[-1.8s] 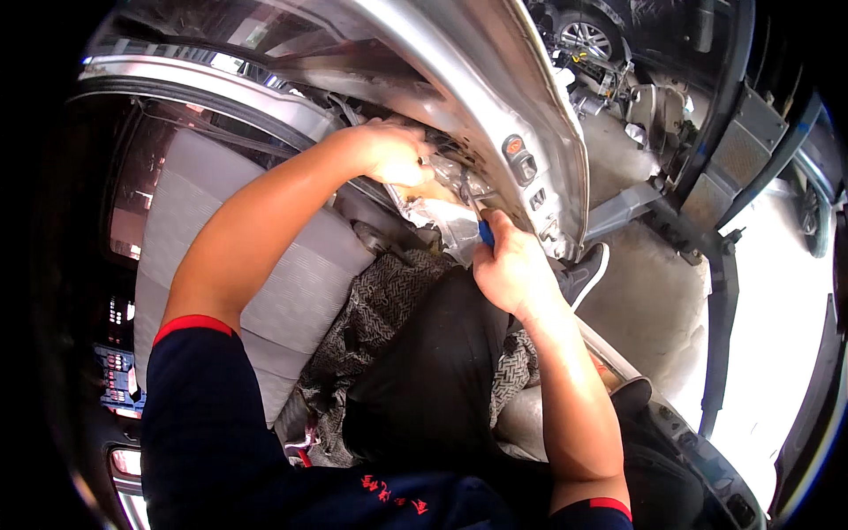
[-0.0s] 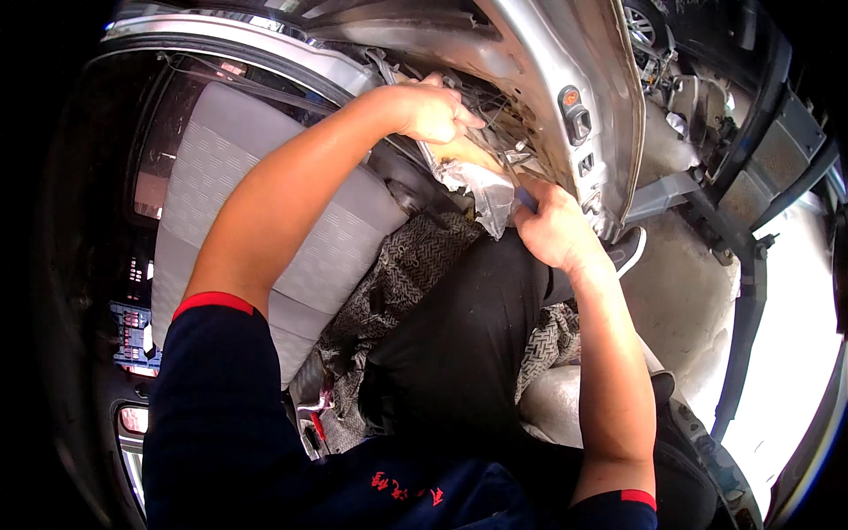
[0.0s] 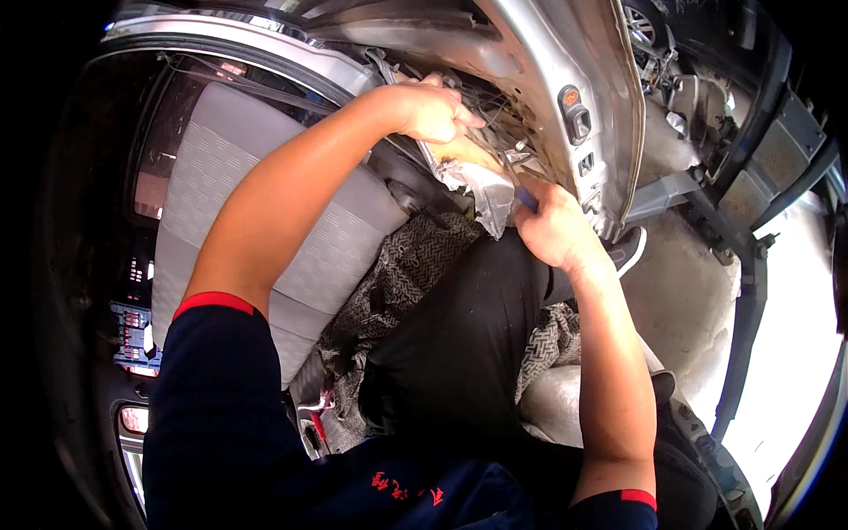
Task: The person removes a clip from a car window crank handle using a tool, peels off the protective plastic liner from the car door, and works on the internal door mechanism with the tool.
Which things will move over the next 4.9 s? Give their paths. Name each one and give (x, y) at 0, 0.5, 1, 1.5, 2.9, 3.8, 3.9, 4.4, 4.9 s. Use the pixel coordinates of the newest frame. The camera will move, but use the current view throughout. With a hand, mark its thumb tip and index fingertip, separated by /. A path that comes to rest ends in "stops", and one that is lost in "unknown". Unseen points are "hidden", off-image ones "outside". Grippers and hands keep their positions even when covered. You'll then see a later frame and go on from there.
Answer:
left hand: (455, 130)/(477, 124) (464, 104)/(476, 90) (470, 106)/(493, 96) (459, 106)/(466, 90) (464, 104)/(465, 100) (457, 102)/(464, 96) (457, 103)/(462, 99) (475, 101)/(468, 99) (461, 100)/(466, 97)

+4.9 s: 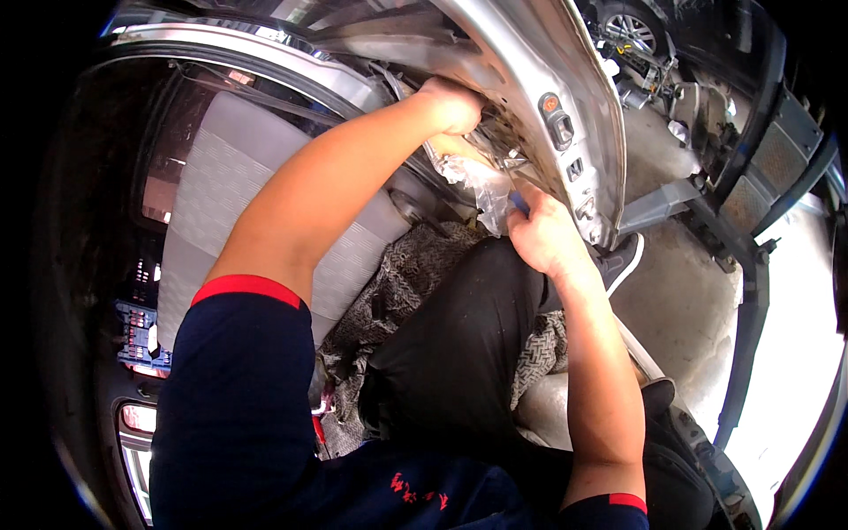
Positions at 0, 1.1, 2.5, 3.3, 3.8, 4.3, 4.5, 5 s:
blue-handled pry tool: (517, 200) (514, 201) (510, 200) (513, 203) (538, 199) (562, 196) (569, 188) (534, 170)
gray door trim panel with plastic liner: (464, 162) (471, 177) (468, 172) (454, 165) (461, 147) (468, 139) (477, 129) (484, 133)
silver car door: (521, 93) (521, 93) (521, 93) (521, 93) (520, 86) (535, 70) (544, 56) (537, 72)
left hand: (459, 112)/(465, 108) (468, 119)/(468, 118) (476, 112)/(475, 112) (439, 125)/(437, 130) (428, 98)/(443, 97) (452, 187)/(461, 181) (472, 173)/(478, 165) (472, 126)/(473, 127)
right hand: (519, 209)/(519, 186) (516, 215)/(519, 198) (513, 213)/(518, 192) (513, 219)/(516, 188) (542, 211)/(544, 178) (555, 210)/(558, 185) (566, 205)/(566, 189) (538, 179)/(539, 159)

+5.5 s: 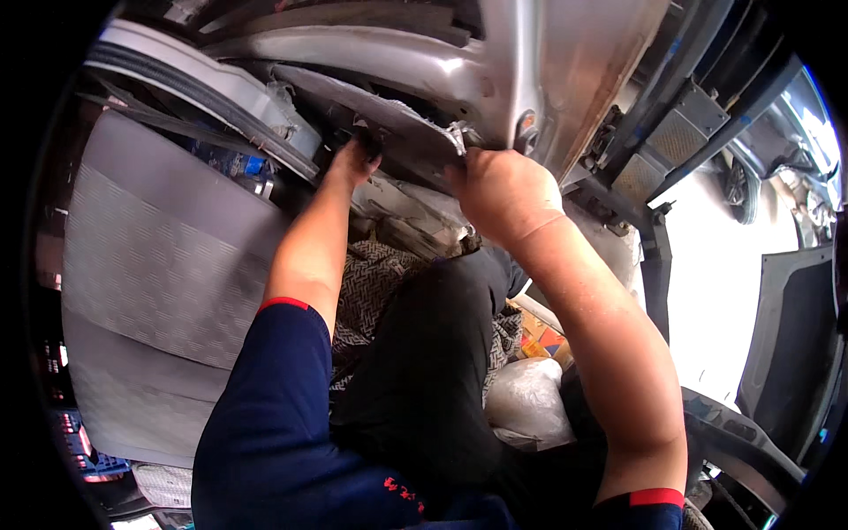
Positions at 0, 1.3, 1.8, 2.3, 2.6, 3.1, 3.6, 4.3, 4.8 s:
blue-handled pry tool: hidden hidden hidden hidden (650, 325) (480, 235) (475, 232) stops
gray door trim panel with plastic liner: (401, 143) (441, 177) (459, 184) (481, 183) (479, 180) (485, 181) (452, 180) (454, 185) (447, 196)
silver car door: (484, 86) (553, 107) (601, 137) (636, 160) (624, 185) stops
window crank handle: (363, 140) hidden hidden hidden hidden (438, 186) (423, 185) (416, 179) (421, 198)
left hand: (370, 159)/(367, 142) (371, 153)/(376, 155) (381, 157)/(379, 154) (399, 158)/(396, 157) (411, 161)/(413, 164) (430, 171)/(436, 172) (423, 170)/(428, 172) (411, 167)/(421, 170) (401, 172)/(404, 174)
right hand: (446, 168)/(473, 181) (547, 220)/(548, 215) (585, 241)/(595, 247) (611, 269)/(619, 277) (654, 346)/(648, 315) (480, 249)/(485, 239) (475, 240)/(480, 239) (473, 236)/(471, 237) (469, 240)/(469, 235)

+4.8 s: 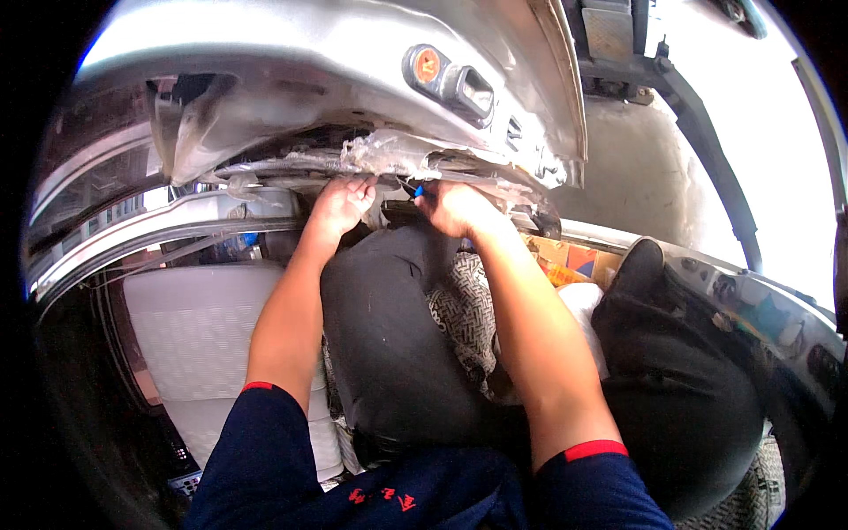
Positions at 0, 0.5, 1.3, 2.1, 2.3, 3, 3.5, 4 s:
blue-handled pry tool: (416, 191) (407, 206) (400, 209) (410, 187) (409, 185) (410, 208) (404, 199) (410, 191)
gray door trim panel with plastic liner: (391, 168) (383, 174) (379, 170) (376, 168) (386, 164) (375, 169) (372, 175) (376, 177)
right hand: (411, 201)/(421, 193) (402, 212)/(413, 207) (399, 213)/(409, 216) (406, 195)/(420, 189) (402, 198)/(415, 198) (402, 211)/(417, 213) (400, 204)/(416, 204) (406, 203)/(419, 200)

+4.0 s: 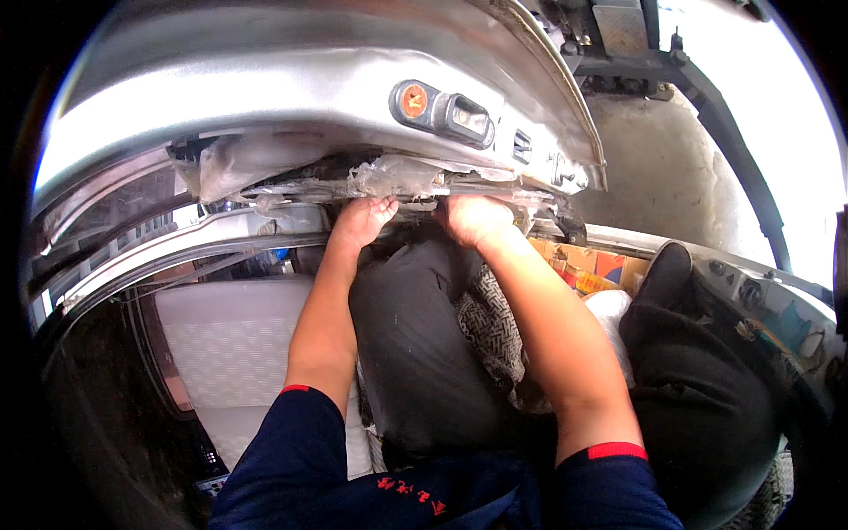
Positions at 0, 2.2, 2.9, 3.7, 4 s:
left hand: (375, 188)/(382, 183) (363, 189)/(361, 184) (380, 187)/(379, 175) stops

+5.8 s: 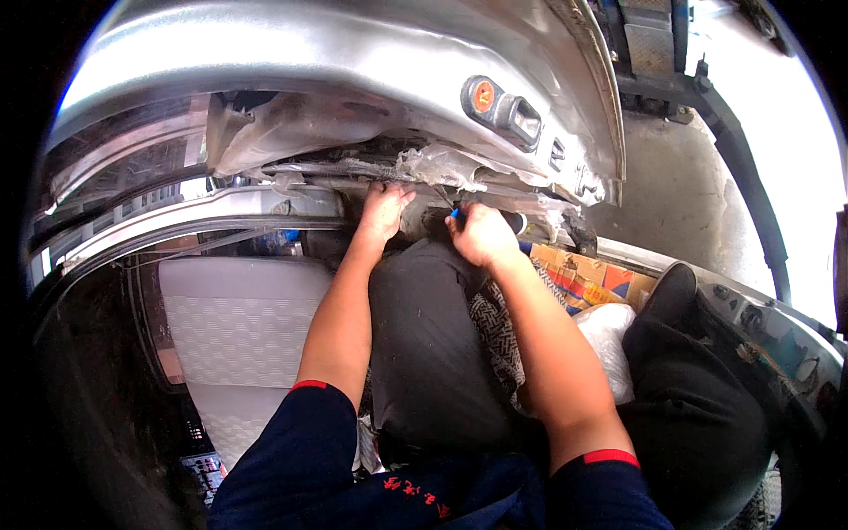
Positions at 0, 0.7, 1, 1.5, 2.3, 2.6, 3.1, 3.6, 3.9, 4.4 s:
blue-handled pry tool: (453, 211) (461, 203) (462, 200) (443, 205) (436, 268) (442, 245) (452, 209) (447, 218) stops
window crank handle: hidden hidden hidden hidden (417, 211) (414, 206) (414, 193) (409, 191) stops
right hand: (449, 218)/(464, 213) (459, 214)/(469, 211) (464, 216)/(468, 213) (453, 221)/(455, 215) (419, 225)/(431, 237) (435, 245)/(439, 244) (439, 218)/(457, 216) (438, 229)/(455, 217) (442, 227)/(455, 218) (453, 228)/(467, 213)

